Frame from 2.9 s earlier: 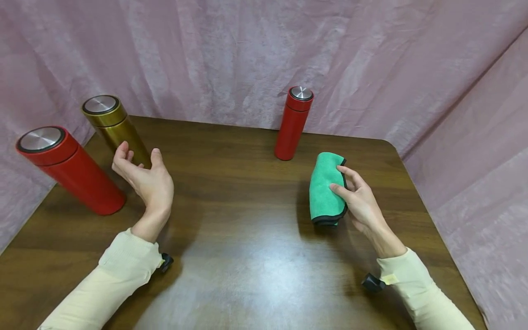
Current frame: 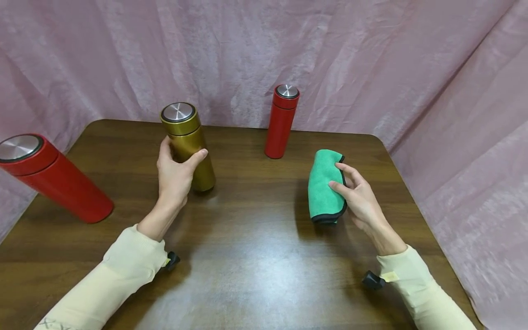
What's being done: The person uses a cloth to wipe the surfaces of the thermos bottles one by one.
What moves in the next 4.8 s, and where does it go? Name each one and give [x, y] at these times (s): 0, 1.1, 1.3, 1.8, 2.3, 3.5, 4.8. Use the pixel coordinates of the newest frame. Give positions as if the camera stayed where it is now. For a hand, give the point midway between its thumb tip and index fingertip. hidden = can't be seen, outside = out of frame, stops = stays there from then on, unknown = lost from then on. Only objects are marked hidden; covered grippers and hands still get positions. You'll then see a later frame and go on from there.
gold thermos bottle: [190, 148] [265, 178] [267, 179] [264, 180] stops
green cloth with black trim: [327, 186] [329, 187] [329, 186] [328, 187] [325, 189] [303, 175] [311, 177]
left hand: [192, 140] [266, 173] [268, 176] [265, 177] [261, 175] stops
right hand: [330, 172] [333, 172] [332, 172] [329, 171] [325, 169] [291, 153] [293, 156]

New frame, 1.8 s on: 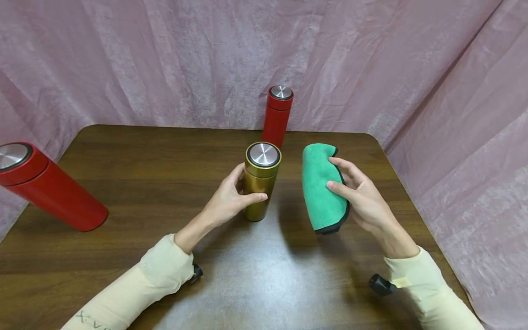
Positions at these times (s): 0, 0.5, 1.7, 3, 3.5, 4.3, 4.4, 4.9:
green cloth with black trim: [324, 188] [320, 190] [298, 177] [306, 178] [291, 162] [310, 164] [312, 169] [300, 170]
right hand: [325, 172] [320, 170] [285, 155] [287, 158] [273, 143] [290, 146] [291, 151] [279, 152]

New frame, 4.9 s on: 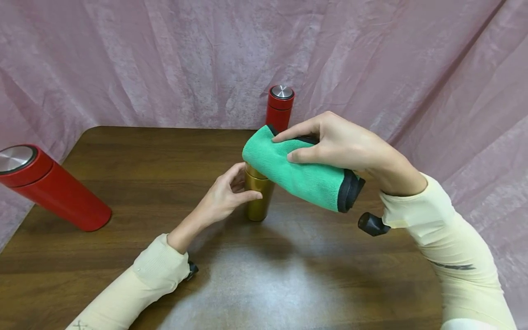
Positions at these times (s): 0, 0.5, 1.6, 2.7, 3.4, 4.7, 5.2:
green cloth with black trim: [301, 170] [292, 158] [313, 152] [291, 176] [286, 198] [304, 188] [301, 170]
right hand: [280, 152] [273, 141] [297, 129] [288, 163] [280, 184] [287, 166] [296, 152]

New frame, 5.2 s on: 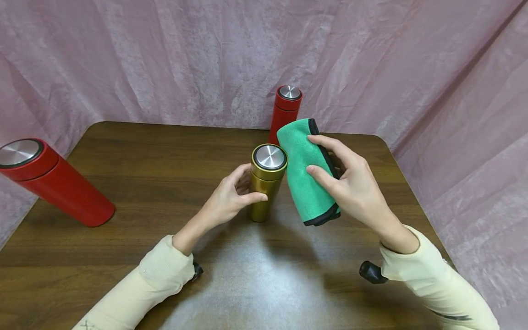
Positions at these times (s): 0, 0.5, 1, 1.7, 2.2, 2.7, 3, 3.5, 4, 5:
gold thermos bottle: [265, 183] [265, 183] [265, 183] [265, 183] [265, 178] [262, 172] stops
green cloth with black trim: [309, 172] [297, 182] [291, 202] [288, 223] [303, 208] [319, 182] [307, 163] [290, 169] [284, 191] [295, 236]
left hand: [261, 181] [261, 182] [261, 181] [260, 181] [261, 172] [260, 164] [259, 162] [258, 161] [255, 161] [259, 163]
right hand: [305, 155] [295, 171] [287, 188] [279, 201] [295, 188] [313, 159] [308, 149] [287, 165] [280, 185] [281, 217]

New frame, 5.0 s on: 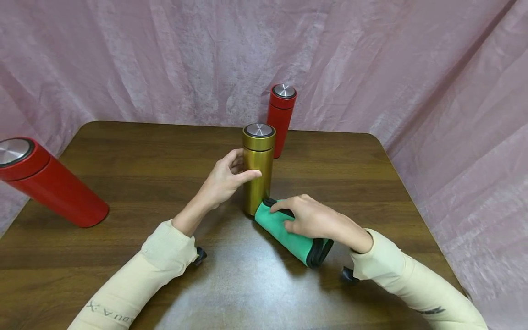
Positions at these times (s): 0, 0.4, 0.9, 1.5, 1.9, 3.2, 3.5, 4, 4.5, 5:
gold thermos bottle: [257, 171] [258, 171] [257, 171] [255, 170] [253, 170] [255, 168] [251, 165] [231, 149] [210, 139] [209, 143]
green cloth with black trim: [291, 234] [301, 208] [305, 170] [281, 168] [277, 182] [283, 231] [289, 231] [298, 227] [295, 217] [279, 211]
left hand: [255, 162] [256, 163] [254, 163] [252, 161] [249, 160] [251, 158] [245, 156] [225, 139] [198, 130] [191, 132]
right hand: [277, 216] [284, 188] [296, 148] [277, 161] [273, 174] [273, 219] [273, 218] [290, 209] [293, 202] [282, 200]

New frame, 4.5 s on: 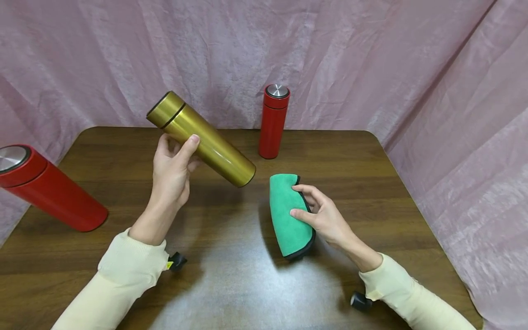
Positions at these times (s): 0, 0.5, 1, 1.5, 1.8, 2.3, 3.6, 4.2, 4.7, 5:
gold thermos bottle: [203, 140] [202, 144] [206, 147] [207, 145] [206, 143] [207, 147] [209, 151] [208, 149] [210, 152] [211, 154]
green cloth with black trim: [290, 215] [274, 210] [274, 189] [271, 195] [265, 208] [262, 212] [277, 186] [267, 208] [266, 202] [270, 197]
left hand: [191, 132] [185, 134] [189, 136] [187, 134] [187, 133] [189, 138] [188, 140] [190, 138] [193, 142] [194, 144]
right hand: [288, 200] [276, 199] [276, 178] [272, 180] [265, 194] [261, 203] [277, 175] [267, 198] [267, 195] [272, 189]

